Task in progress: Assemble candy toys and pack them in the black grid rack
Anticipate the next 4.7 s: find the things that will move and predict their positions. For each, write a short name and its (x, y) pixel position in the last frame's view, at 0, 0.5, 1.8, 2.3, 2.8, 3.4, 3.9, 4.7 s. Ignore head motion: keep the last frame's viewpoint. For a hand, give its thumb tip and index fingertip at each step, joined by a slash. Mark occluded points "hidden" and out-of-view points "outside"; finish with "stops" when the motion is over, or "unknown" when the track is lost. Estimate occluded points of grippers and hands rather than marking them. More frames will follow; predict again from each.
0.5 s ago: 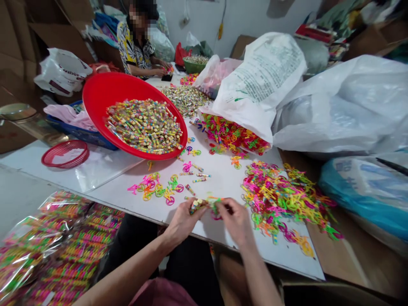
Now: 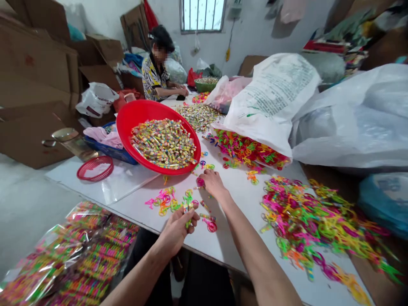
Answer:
bunch of candy rolls: (189, 212) (156, 197) (173, 210) (182, 211) (188, 209) (189, 230) (170, 223) (169, 216)
small pink toy bicycle: (200, 181) (218, 193) hidden hidden hidden hidden hidden hidden
green toy bicycle with magenta wheel: (190, 199) (190, 199) (190, 199) (193, 194) (195, 205) (199, 228) (286, 219) hidden
green toy bicycle with purple wheel: (175, 206) (175, 206) (175, 206) (175, 206) (175, 206) (175, 206) (175, 206) (176, 217)
left hand: (195, 209)/(197, 208) (163, 194)/(165, 194) (179, 209)/(180, 214) (186, 211)/(187, 213) (192, 211)/(195, 210) (201, 234)/(201, 234) (185, 224)/(187, 220) (178, 216)/(182, 221)
right hand: (205, 178)/(201, 179) (226, 194)/(221, 192) (196, 191)/(194, 195) (203, 191)/(196, 189) (200, 206)/(202, 214) (203, 226)/(209, 234) (260, 208)/(262, 205) (184, 223)/(190, 217)

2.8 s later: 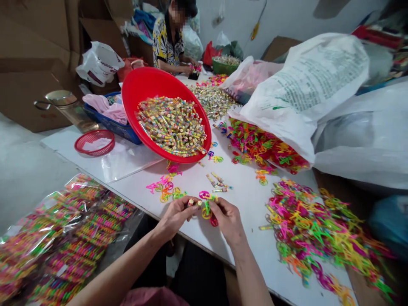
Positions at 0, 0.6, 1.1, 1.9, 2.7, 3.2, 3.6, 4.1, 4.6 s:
bunch of candy rolls: (194, 202) (192, 224) (173, 214) (173, 207) hidden hidden hidden hidden hidden
green toy bicycle with magenta wheel: (208, 204) (209, 229) (326, 243) hidden hidden hidden hidden hidden hidden
green toy bicycle with purple wheel: (178, 195) (178, 195) (178, 195) (185, 214) (211, 234) (211, 226) hidden hidden hidden
left hand: (199, 206)/(201, 205) (205, 231)/(205, 230) (190, 218)/(191, 213) (183, 209)/(186, 214) (202, 223)/(204, 224) (207, 226)/(209, 230) (179, 176)/(180, 167) (200, 183)/(203, 178) (219, 159)/(221, 159)
right hand: (208, 203)/(208, 210) (209, 224)/(214, 232) (278, 217)/(278, 212) (188, 217)/(194, 210) (211, 227)/(209, 233) (216, 224)/(213, 229) unknown

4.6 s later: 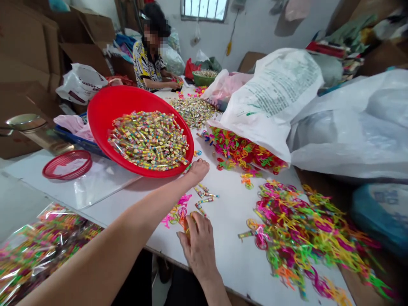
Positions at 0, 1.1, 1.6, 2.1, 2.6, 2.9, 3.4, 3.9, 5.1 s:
bunch of candy rolls: hidden (197, 205) (172, 204) (168, 196) (167, 207) (166, 220) (176, 234) (199, 225) (176, 224)
yellow toy bicycle with blue wheel: (193, 171) (193, 171) (193, 171) (193, 171) (193, 184) (181, 215) (191, 232) (250, 227) (268, 221)
left hand: (202, 168)/(206, 167) (200, 212)/(202, 209) (181, 204)/(183, 202) (176, 194)/(178, 194) (177, 211)/(179, 207) (179, 226)/(181, 224) (189, 240)/(188, 240) (212, 234)/(212, 229) (192, 228)/(193, 227)
right hand: (183, 232)/(185, 217) (219, 202)/(217, 199) (190, 204)/(186, 203) (184, 199)/(184, 199) (198, 186)/(194, 186) (188, 218)/(187, 219) (195, 229)/(199, 237) (256, 224)/(255, 228) (205, 226)/(203, 231)

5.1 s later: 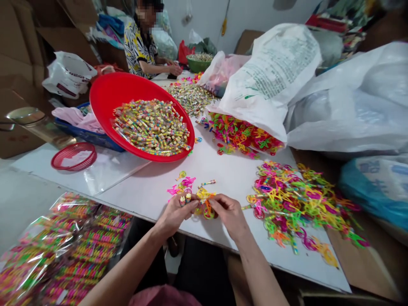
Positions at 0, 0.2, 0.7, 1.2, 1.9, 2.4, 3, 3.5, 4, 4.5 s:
bunch of candy rolls: (186, 199) (188, 201) (191, 211) (184, 204) (208, 174) (174, 174) (178, 178) (192, 172) (197, 188) (193, 195)
orange toy bicycle: (205, 200) (206, 205) (208, 210) hidden hidden hidden hidden hidden hidden hidden
pink toy bicycle with red wheel: (206, 212) (206, 212) (206, 212) (206, 212) (206, 212) (205, 211) (213, 212) (225, 191) (206, 190) (208, 193)
left hand: (200, 201)/(200, 201) (201, 204)/(201, 205) (204, 213)/(202, 218) (195, 206)/(195, 202) (212, 177)/(211, 176) (187, 177)/(186, 176) (181, 181)/(181, 178) (198, 181)/(196, 169) (208, 195)/(206, 189) (207, 196)/(207, 193)
right hand: (211, 199)/(209, 203) (209, 206)/(209, 211) (210, 212)/(214, 219) unknown

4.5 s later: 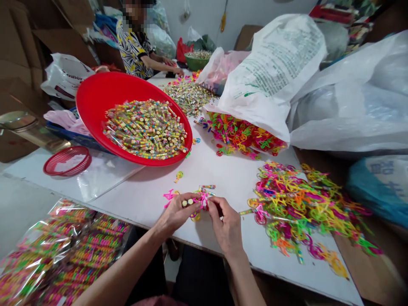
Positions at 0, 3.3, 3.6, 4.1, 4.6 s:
bunch of candy rolls: (188, 202) (177, 219) (190, 220) (183, 230) (185, 220)
pink toy bicycle with red wheel: (204, 201) (227, 219) (218, 219) (205, 232) (258, 207)
left hand: (203, 203)/(203, 199) (195, 226)/(199, 222) (201, 220)/(204, 218) (199, 234)/(203, 230) (197, 217)/(200, 211)
right hand: (210, 203)/(207, 201) (231, 221)/(229, 224) (219, 219)/(218, 222) (206, 227)/(210, 235) (259, 212)/(260, 212)

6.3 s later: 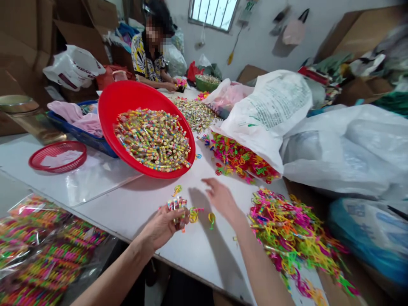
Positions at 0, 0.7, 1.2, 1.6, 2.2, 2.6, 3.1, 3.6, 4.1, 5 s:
bunch of candy rolls: (177, 205) (149, 212) (168, 229) (173, 238) (158, 197) (157, 214) (172, 213) (188, 213) (187, 231) (188, 236)
green toy bicycle with red wheels: hidden (211, 190) (194, 226) (193, 239) hidden hidden hidden hidden hidden hidden
green and pink toy bicycle: hidden hidden hidden hidden hidden (214, 217) (212, 245) (214, 221) (209, 234) (211, 238)
left hand: (185, 209)/(185, 205) (166, 214)/(166, 209) (183, 235)/(184, 230) (190, 242)/(185, 247) (169, 200)/(169, 195) (165, 213)/(166, 214) (183, 220)/(188, 216) (204, 217)/(196, 226) (207, 239)/(199, 241) (207, 244)/(207, 234)
right hand: (212, 189)/(202, 180) (212, 192)/(216, 191) (193, 227)/(192, 235) (193, 236)/(195, 246) (211, 213)/(203, 209) (209, 218)/(210, 206) (213, 249)/(210, 241) (216, 227)/(212, 215) (212, 238)/(206, 229) (212, 244)/(211, 233)

